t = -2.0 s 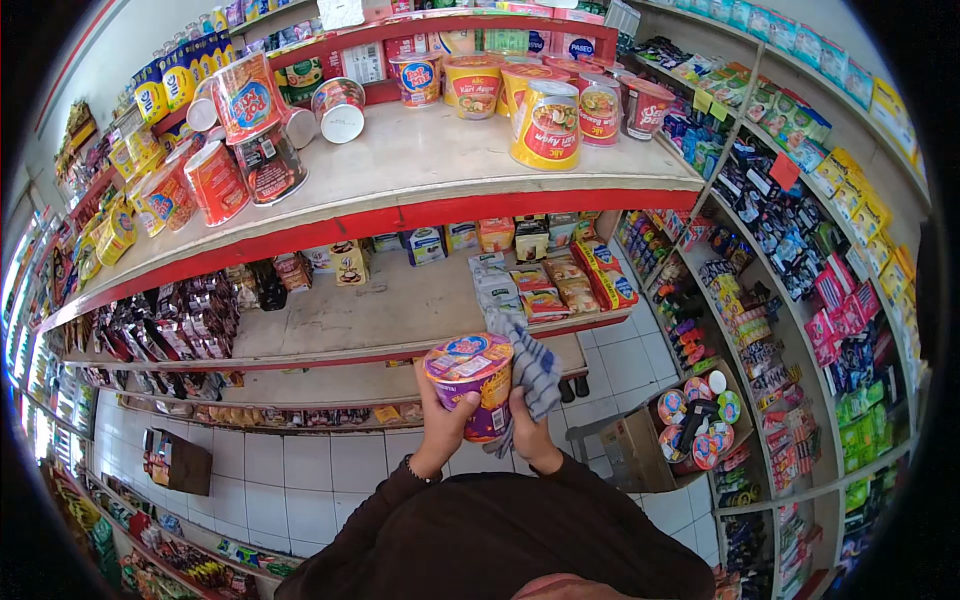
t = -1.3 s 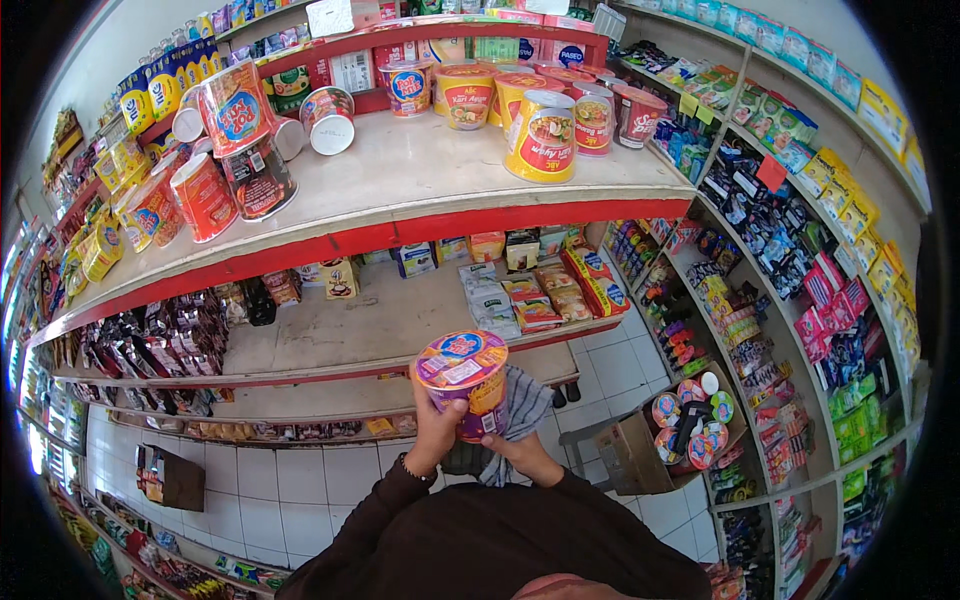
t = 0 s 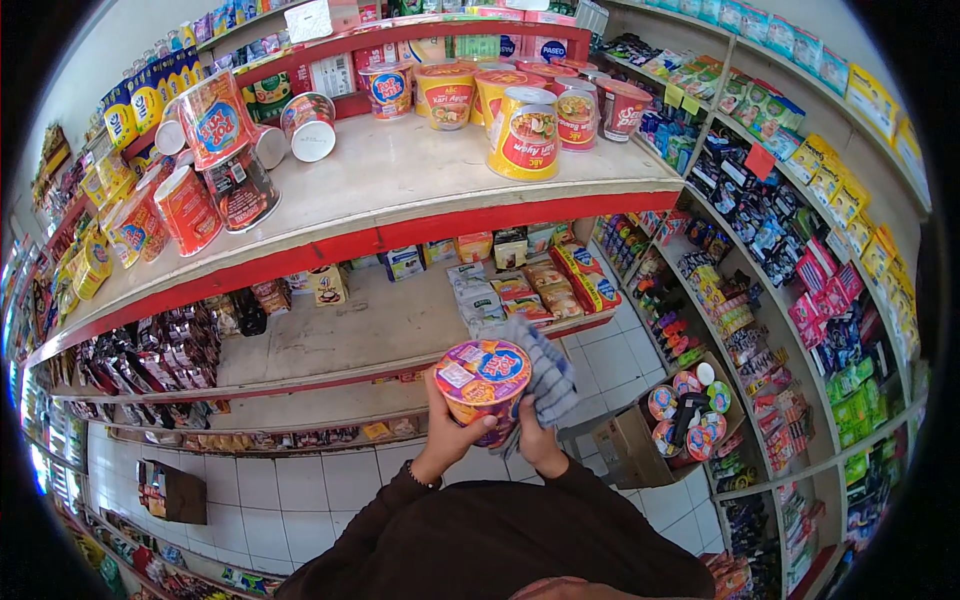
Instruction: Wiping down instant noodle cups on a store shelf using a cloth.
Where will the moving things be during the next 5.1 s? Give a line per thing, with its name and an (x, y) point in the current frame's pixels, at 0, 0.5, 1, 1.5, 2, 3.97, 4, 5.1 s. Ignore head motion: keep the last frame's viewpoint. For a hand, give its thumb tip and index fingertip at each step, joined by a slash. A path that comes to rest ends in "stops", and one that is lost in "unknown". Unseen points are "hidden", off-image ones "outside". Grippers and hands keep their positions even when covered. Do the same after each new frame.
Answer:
purple instant noodle cup: (483, 384) (483, 391) (489, 394) (484, 383) (484, 363) (420, 399) (431, 402) (442, 415)
blue and grey striped cloth: (546, 375) (553, 388) (554, 387) (542, 389) (535, 373) (467, 451) (472, 451) (445, 425)
left hand: (491, 410)/(441, 359) (490, 420)/(448, 365) (491, 415)/(450, 362) (489, 396)/(447, 350) (490, 364)/(462, 326) (401, 407)/(393, 369) (413, 413)/(403, 371) (465, 429)/(455, 385)
right hand: (505, 409)/(510, 376) (517, 408)/(523, 372) (512, 408)/(523, 368) (511, 399)/(525, 358) (521, 376)/(534, 329) (444, 456)/(460, 418) (452, 454)/(466, 417) (449, 444)/(437, 401)

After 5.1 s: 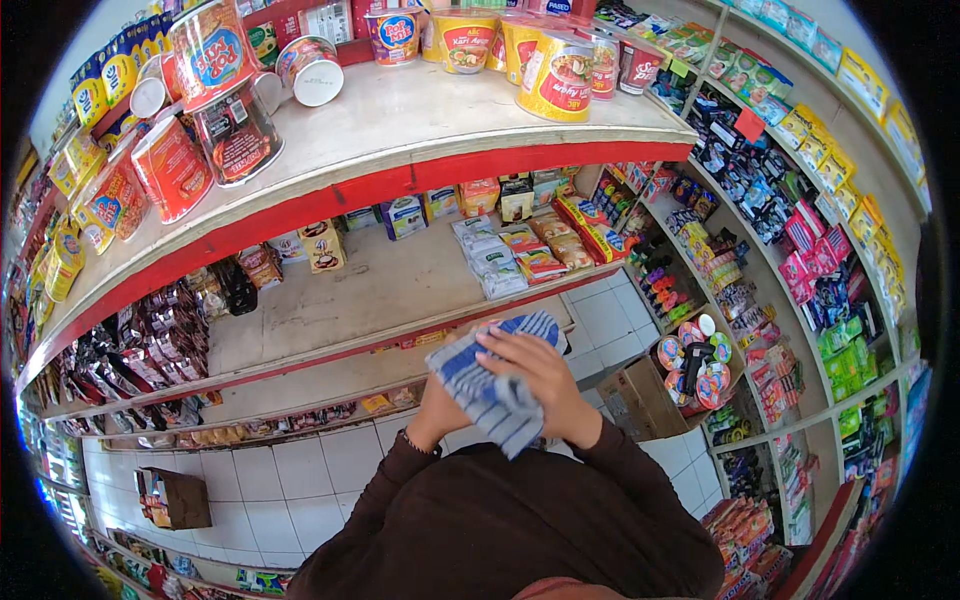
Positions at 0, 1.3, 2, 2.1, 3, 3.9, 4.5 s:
purple instant noodle cup: (477, 375) (461, 361) (464, 380) (464, 371) (464, 379) (467, 376) (481, 372)
blue and grey striped cloth: (492, 384) (503, 414) (512, 395) (503, 422) (504, 407) (522, 407) (508, 415)
left hand: (502, 387)/(489, 341) (482, 400)/(434, 344) (491, 417)/(451, 356) (484, 414)/(442, 353) (490, 416)/(450, 357) (491, 419)/(450, 354) (498, 422)/(467, 363)
right hand: (497, 405)/(482, 358) (506, 428)/(502, 378) (516, 418)/(517, 370) (511, 438)/(505, 387) (512, 432)/(506, 383) (525, 427)/(518, 382) (517, 442)/(510, 393)

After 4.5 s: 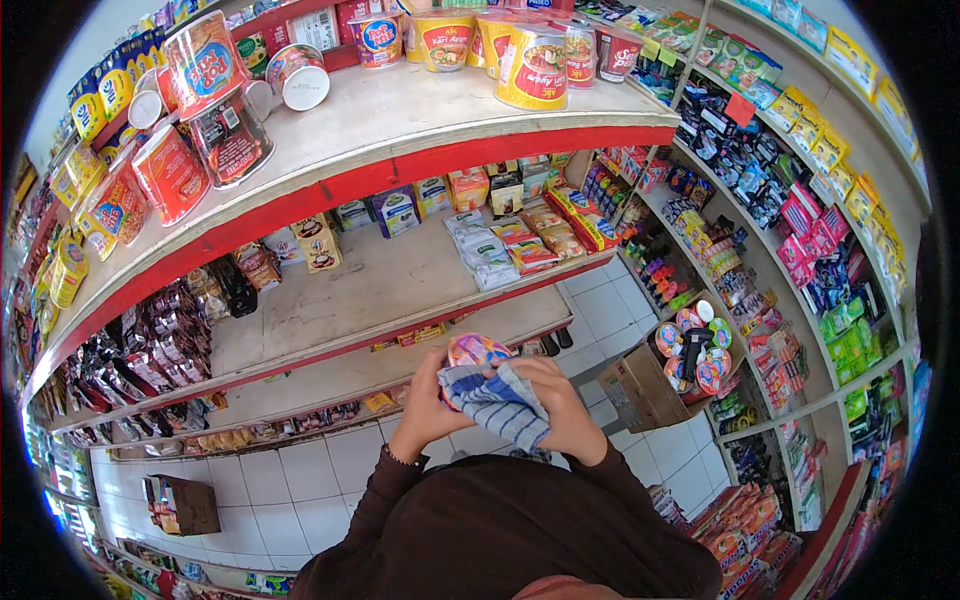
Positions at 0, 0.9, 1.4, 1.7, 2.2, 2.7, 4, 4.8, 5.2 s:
purple instant noodle cup: (473, 360) (474, 375) (460, 362) (462, 383) (454, 379) (462, 369) (471, 408) (471, 389) (491, 370)
blue and grey striped cloth: (498, 400) (499, 396) (494, 415) (507, 379) (504, 384) (487, 393) (486, 389) (501, 359) (522, 367)
left hand: (491, 409)/(458, 351) (499, 423)/(482, 363) (480, 405)/(444, 350) (479, 425)/(448, 353) (480, 413)/(443, 348) (487, 413)/(457, 355) (493, 428)/(472, 362) (503, 416)/(468, 354) (497, 409)/(491, 349)
right hand: (508, 428)/(499, 379) (510, 419)/(502, 370) (505, 437)/(491, 386) (512, 400)/(504, 355) (515, 413)/(509, 366) (508, 420)/(492, 375) (505, 414)/(491, 371) (504, 391)/(498, 361) (493, 381)/(495, 354)

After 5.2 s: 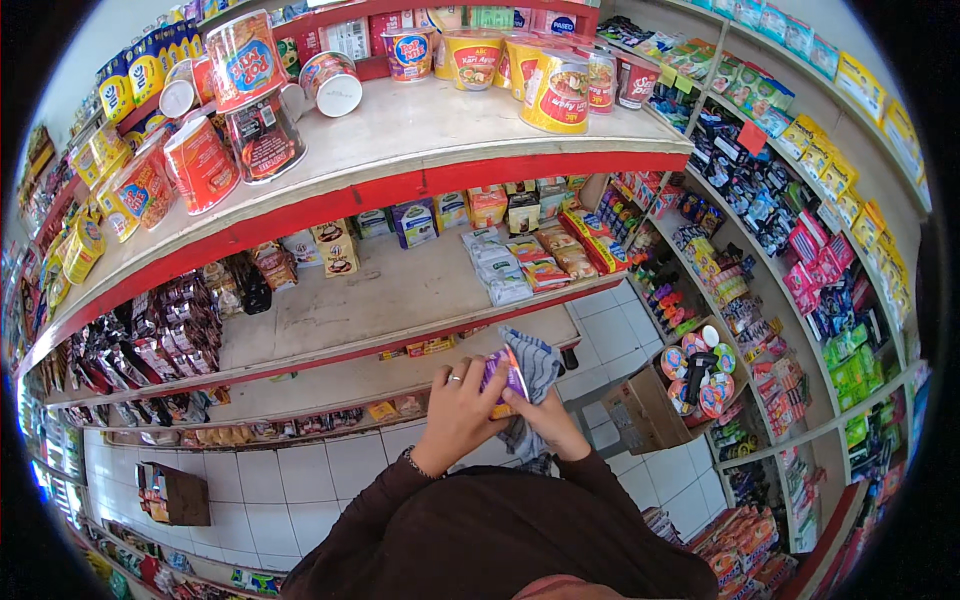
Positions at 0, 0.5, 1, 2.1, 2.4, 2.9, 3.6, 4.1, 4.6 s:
purple instant noodle cup: (502, 381) (507, 383) (455, 368) (469, 405) (465, 391) (461, 393) (492, 376) (494, 347) (510, 338)
blue and grey striped cloth: (533, 379) (534, 424) (555, 380) (503, 397) (517, 407) (511, 398) (522, 376) (543, 347) (563, 316)
left hand: (506, 419)/(505, 359) (516, 449)/(478, 341) (480, 403)/(435, 342) (493, 428)/(473, 365) (487, 422)/(459, 365) (484, 430)/(457, 370) (520, 406)/(485, 353) (522, 369)/(482, 329) (517, 340)/(472, 322)
right hand: (504, 392)/(507, 366) (555, 359)/(518, 355) (552, 361)/(548, 347) (503, 408)/(500, 379) (513, 424)/(500, 390) (512, 412)/(504, 383) (531, 383)/(515, 359) (556, 367)/(527, 333) (552, 325)/(531, 298)

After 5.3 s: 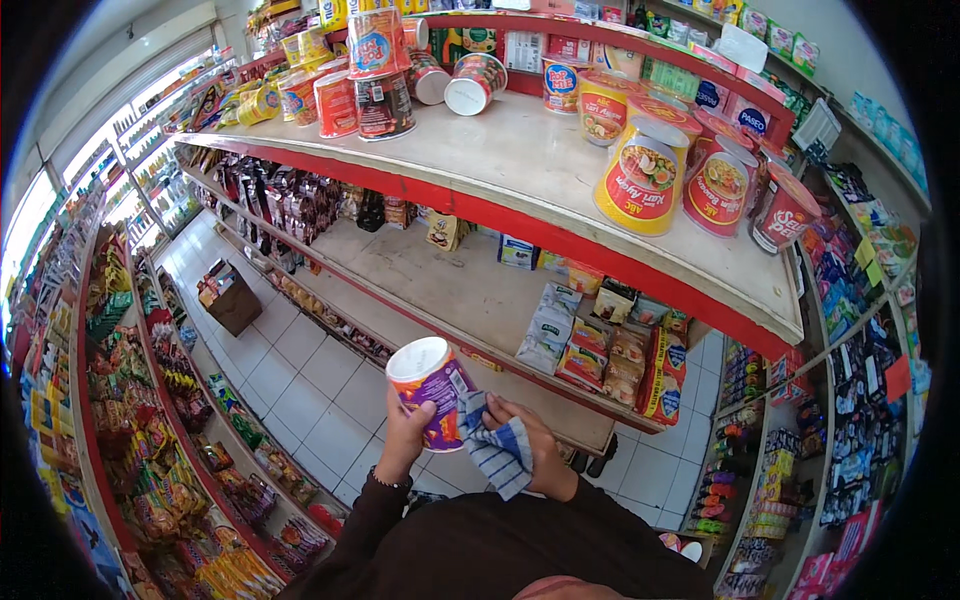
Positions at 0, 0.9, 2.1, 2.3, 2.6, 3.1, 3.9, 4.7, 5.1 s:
purple instant noodle cup: (434, 393) (365, 359) (373, 370) (392, 390) (399, 390) (421, 402) (417, 411) (351, 379) (352, 338)
blue and grey striped cloth: (497, 444) (421, 411) (412, 394) (436, 397) (440, 420) (487, 433) (457, 384) (392, 374) (395, 347)
left hand: (434, 404)/(423, 364) (355, 367)/(364, 330) (364, 371)/(371, 335) (380, 390)/(388, 350) (406, 400)/(392, 356) (419, 412)/(406, 372) (418, 421)/(403, 376) (328, 375)/(352, 344) (374, 377)/(332, 316)
right hand: (489, 454)/(485, 411) (415, 420)/(410, 377) (396, 395)/(399, 360) (411, 393)/(418, 357) (428, 428)/(425, 389) (468, 446)/(467, 409) (430, 412)/(424, 372) (372, 396)/(369, 366) (360, 372)/(379, 333)

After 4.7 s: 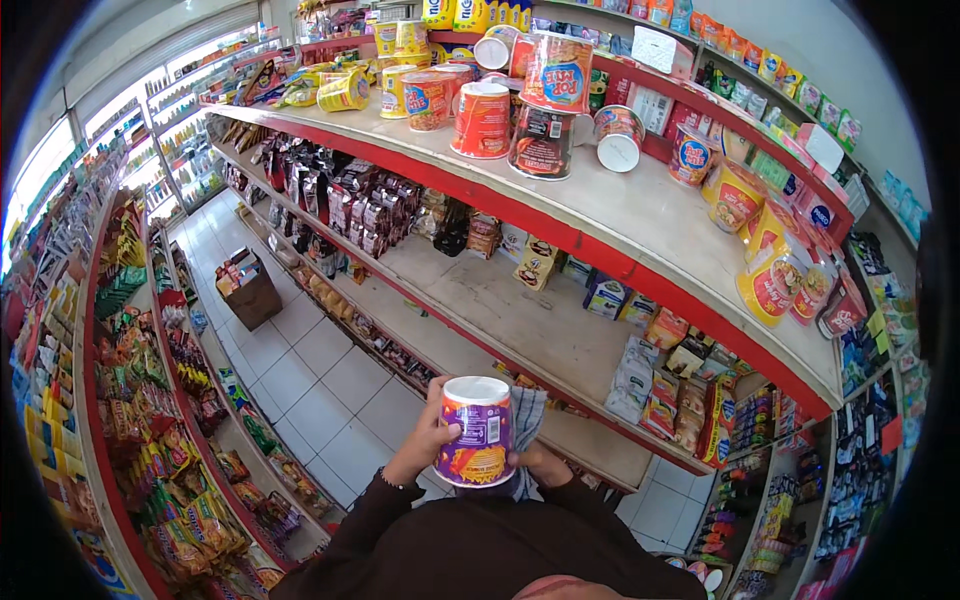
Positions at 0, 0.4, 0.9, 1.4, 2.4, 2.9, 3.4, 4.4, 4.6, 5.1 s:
purple instant noodle cup: (477, 430) (483, 388) (505, 416) (537, 432) (603, 447) (608, 405) (677, 193) (680, 177) stops
blue and grey striped cloth: (525, 427) (530, 400) (557, 400) (585, 431) (639, 426) (600, 461) (737, 374) (721, 351) stops
left hand: (460, 429)/(468, 390) (507, 430)/(458, 361) (513, 427)/(490, 377) (533, 431)/(517, 386) (617, 478)/(596, 411) (603, 444)/(596, 371) (684, 238)/(652, 146) (684, 187)/(672, 153) (680, 187)/(662, 154) (683, 187)/(663, 155)
right hand: (509, 452)/(489, 415) (490, 425)/(509, 383) (539, 419)/(529, 398) (570, 439)/(548, 423) (635, 424)/(600, 422) (626, 427)/(604, 419) (725, 378)/(771, 352) (720, 358)/(755, 329) (718, 352)/(755, 328) (714, 352)/(757, 330)

